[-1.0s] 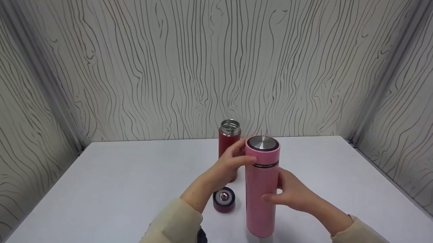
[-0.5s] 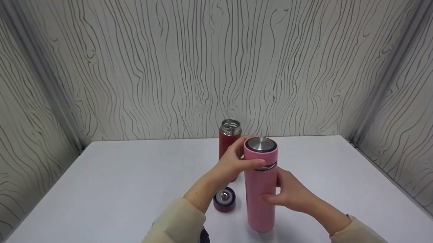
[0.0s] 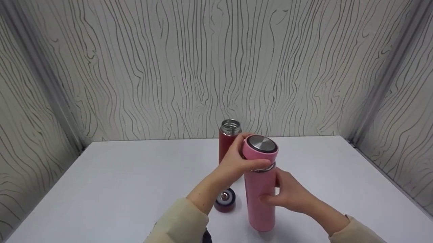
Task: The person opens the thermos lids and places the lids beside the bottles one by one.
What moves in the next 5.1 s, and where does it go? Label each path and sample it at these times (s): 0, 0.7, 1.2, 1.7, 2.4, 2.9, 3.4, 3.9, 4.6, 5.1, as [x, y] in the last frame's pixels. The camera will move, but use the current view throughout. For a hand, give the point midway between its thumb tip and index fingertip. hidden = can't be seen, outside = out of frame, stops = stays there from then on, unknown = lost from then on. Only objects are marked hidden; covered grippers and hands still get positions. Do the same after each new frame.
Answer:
pink thermos bottle: [261, 198] [261, 198] [261, 198] [262, 199] [263, 198] [279, 189] [306, 172] [312, 170] [312, 169] [300, 158]
pink thermos lid: [260, 150] [259, 152] [262, 152] [261, 152] [263, 148] [242, 138] [260, 173] [263, 193] [266, 202] [265, 202]
left hand: [268, 154] [268, 153] [268, 155] [271, 156] [271, 153] [253, 143] [266, 178] [271, 198] [273, 206] [255, 180]
right hand: [263, 190] [264, 191] [264, 189] [264, 190] [265, 190] [282, 185] [309, 170] [316, 168] [315, 168] [304, 157]

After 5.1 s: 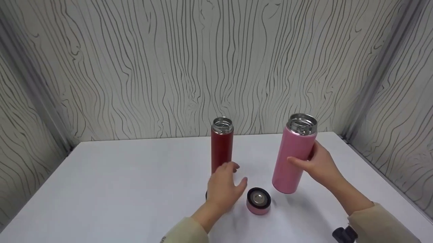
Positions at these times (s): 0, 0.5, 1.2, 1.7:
pink thermos bottle: [294, 155] [272, 145] [265, 148] [262, 149]
left hand: [248, 179] [209, 176] [204, 180] [203, 180]
right hand: [298, 154] [278, 143] [270, 145] [268, 147]

